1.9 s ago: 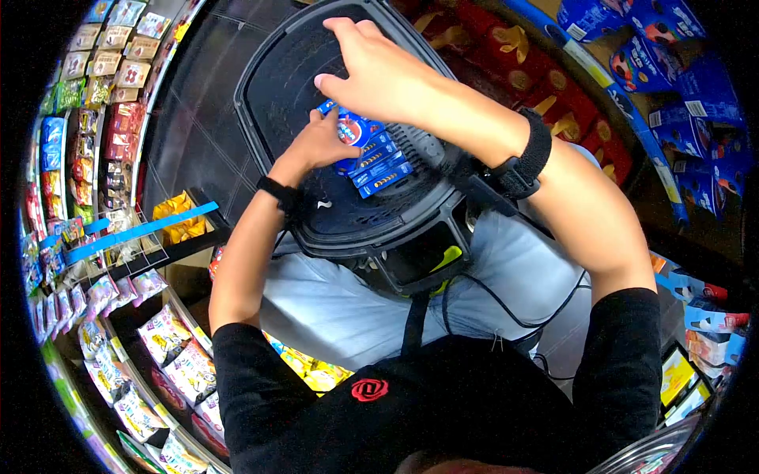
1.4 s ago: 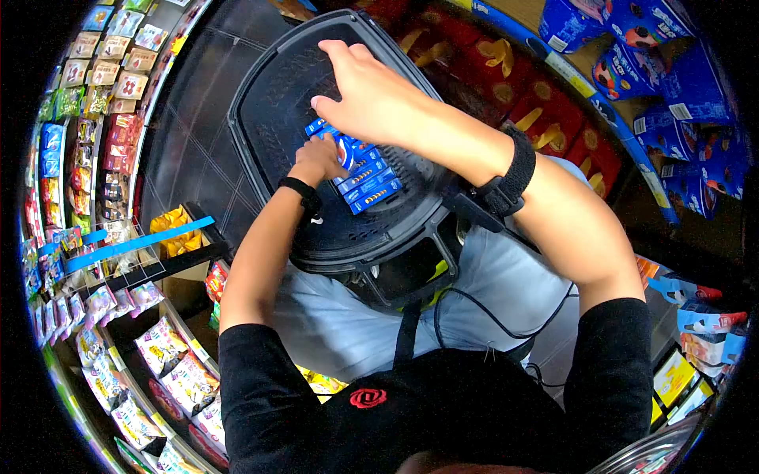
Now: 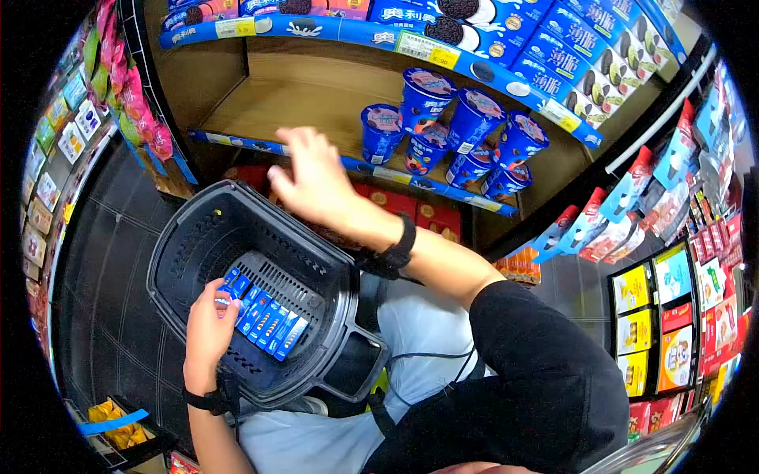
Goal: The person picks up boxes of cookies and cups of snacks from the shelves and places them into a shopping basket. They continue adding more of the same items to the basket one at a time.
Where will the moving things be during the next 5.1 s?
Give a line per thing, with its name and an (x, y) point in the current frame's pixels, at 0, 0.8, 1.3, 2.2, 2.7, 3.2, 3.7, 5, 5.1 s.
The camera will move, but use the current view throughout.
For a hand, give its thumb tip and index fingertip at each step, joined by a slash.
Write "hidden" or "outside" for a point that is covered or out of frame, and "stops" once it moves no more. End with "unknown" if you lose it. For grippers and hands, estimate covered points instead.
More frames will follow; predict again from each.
blue Oreo cup with pale lid: (426, 98) (427, 95) (421, 97) (315, 148) (218, 290) (223, 281) (247, 312) (253, 331) (253, 331)
left hand: (238, 299)/(225, 278) (237, 315)/(229, 294) (243, 312)/(235, 293) (244, 303)/(232, 276) (233, 301)/(168, 245) (231, 292)/(197, 250) (256, 329)/(233, 289) (250, 307)/(239, 290) (247, 309)/(236, 289)
right hand: (276, 170)/(287, 129) (377, 136)/(397, 100) (377, 135)/(390, 100) (305, 217)/(278, 170) (266, 333)/(228, 316) (265, 313)/(259, 306) (261, 270)/(262, 260) (265, 265)/(266, 256) (264, 239)/(267, 229)

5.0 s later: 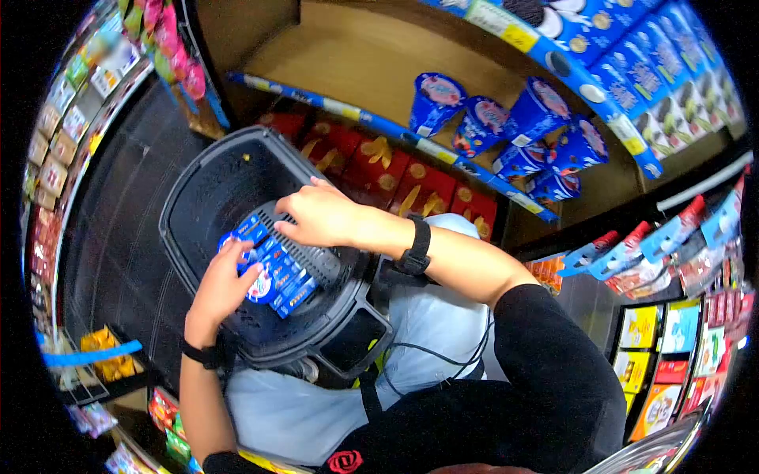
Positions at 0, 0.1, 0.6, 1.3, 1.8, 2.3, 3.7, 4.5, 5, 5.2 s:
blue Oreo cup with pale lid: (535, 111) (535, 111) (535, 111) (514, 105) (245, 218) (232, 220) (224, 240) stops
blue Oreo cup with pale lid: (434, 103) (434, 103) (434, 103) (434, 103) (434, 103) (434, 103) (434, 103) (427, 101) (381, 81) (279, 161)
left hand: (258, 265)/(250, 245) (254, 267)/(247, 244) (249, 273)/(245, 251) (264, 273)/(259, 250) (252, 250)/(213, 194) (234, 231)/(200, 194) (235, 251)/(204, 214) (214, 235)/(193, 201) (211, 239)/(189, 205) (230, 242)/(203, 198)
right hand: (281, 225)/(284, 214) (284, 198)/(289, 186) (518, 142)/(554, 139) (490, 119)/(548, 104) (271, 253)/(247, 178) (266, 233)/(246, 175) (280, 222)/(269, 173) (394, 91)/(436, 59) (362, 99)/(388, 44) (273, 192)/(265, 118)

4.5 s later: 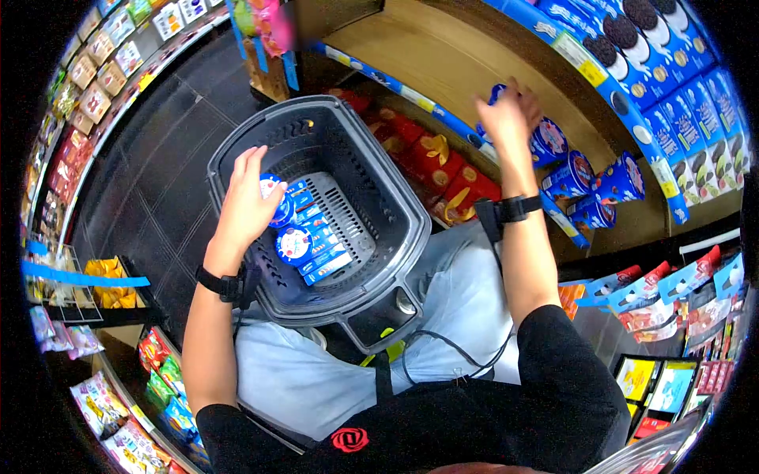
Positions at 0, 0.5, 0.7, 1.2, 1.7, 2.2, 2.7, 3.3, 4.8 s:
blue Oreo cup with pale lid: (498, 110) (464, 82) (359, 129) (313, 212) (294, 231) (297, 236) (295, 235) (298, 238) hidden
blue Oreo cup with pale lid: (547, 142) (547, 142) (547, 142) (547, 142) (547, 142) (547, 142) (547, 142) (547, 142) (348, 181)
left hand: (277, 182)/(264, 144) (273, 184)/(259, 147) (294, 191)/(279, 142) (310, 233)/(309, 169) (287, 250)/(288, 201) (291, 260)/(284, 207) (296, 258)/(282, 209) (295, 264)/(286, 205) (333, 219)/(313, 151)
right hand: (473, 94)/(515, 75) (448, 93)/(482, 51) (353, 153)/(363, 84) (328, 227)/(286, 163) (343, 212)/(319, 152) (348, 205)/(331, 149) (347, 204)/(331, 150) (351, 207)/(338, 150) (348, 201)/(347, 136)

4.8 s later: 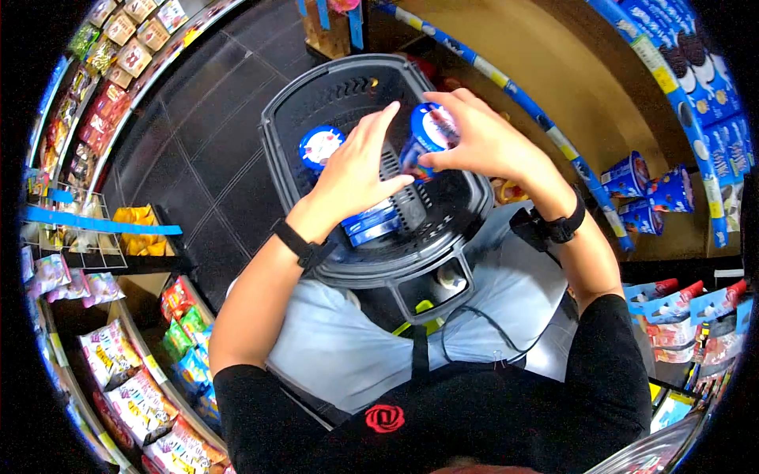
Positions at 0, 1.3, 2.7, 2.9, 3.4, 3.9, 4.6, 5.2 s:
blue Oreo cup with pale lid: (429, 139) (416, 173) (411, 197) (418, 194) (411, 200) stops
blue Oreo cup with pale lid: (670, 191) (670, 191) (670, 191) (670, 191) (670, 191) (670, 191) (668, 186) (628, 162)
left hand: (406, 176)/(396, 101) (429, 178)/(428, 148) (416, 200)/(405, 185) (424, 199)/(416, 188) (412, 183)/(412, 164) (389, 176)/(394, 155) (390, 182)/(396, 162) (393, 182)/(397, 161)
right hand: (429, 158)/(431, 93) (439, 106)/(449, 86) (437, 110)/(445, 93) (436, 112)/(445, 98) (438, 119)/(445, 106) (483, 79)/(487, 77) (670, 168)/(694, 167) (638, 162)/(663, 143)

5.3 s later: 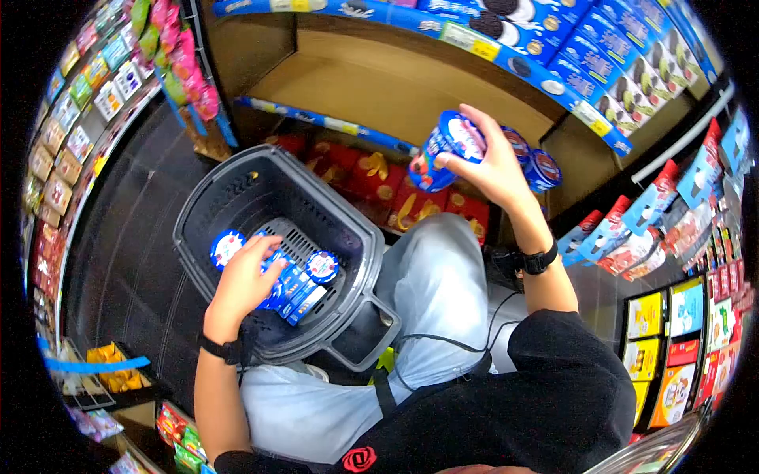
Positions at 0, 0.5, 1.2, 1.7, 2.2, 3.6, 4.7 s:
blue Oreo cup with pale lid: (447, 150) (296, 229) (282, 231) (300, 227) hidden (302, 243) (302, 243)
blue Oreo cup with brown lid: (515, 146) (515, 146) (515, 146) (515, 146) (515, 146) (515, 146) (412, 134)
left hand: (281, 261)/(278, 238) (296, 265)/(253, 198) (296, 247)/(261, 208) (316, 237)/(280, 212) (316, 240)/(296, 222) (262, 247)/(264, 235) (270, 253)/(267, 228)
right hand: (441, 156)/(463, 106) (306, 251)/(265, 191) (300, 212)/(274, 170) (311, 179)/(310, 139) (312, 182)/(312, 148) (354, 138)/(367, 137) (407, 148)/(416, 90)

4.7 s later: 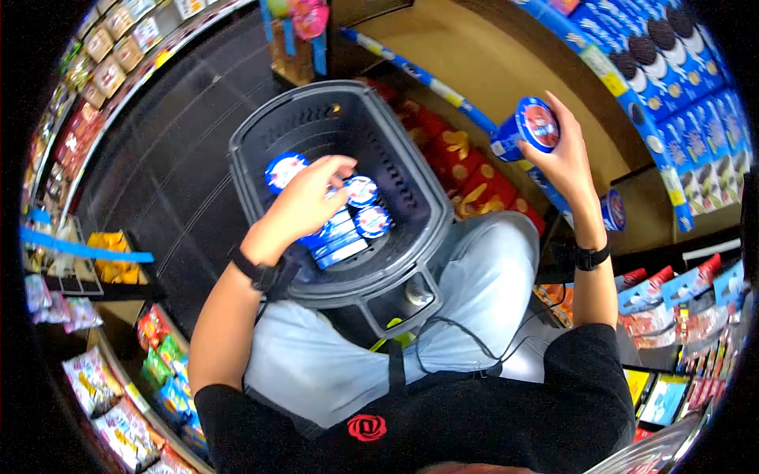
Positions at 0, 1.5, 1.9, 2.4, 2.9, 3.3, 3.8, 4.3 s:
blue Oreo cup with brown lid: (525, 129) (352, 139) (346, 150) (340, 163) (347, 163) (355, 163) (371, 163) (371, 163)
left hand: (348, 191)/(354, 163) (368, 151)/(339, 120) (357, 148)/(338, 137) (360, 166)/(338, 152) (384, 130)/(368, 115) (362, 163)/(373, 121) (345, 178)/(360, 142) (345, 182)/(357, 150)
right hand: (524, 141)/(549, 92) (414, 136)/(427, 99) (424, 137)/(437, 103) (412, 139)/(423, 106) (403, 135)/(418, 114) (406, 139)/(419, 115) (464, 130)/(463, 110) (593, 214)/(610, 181)

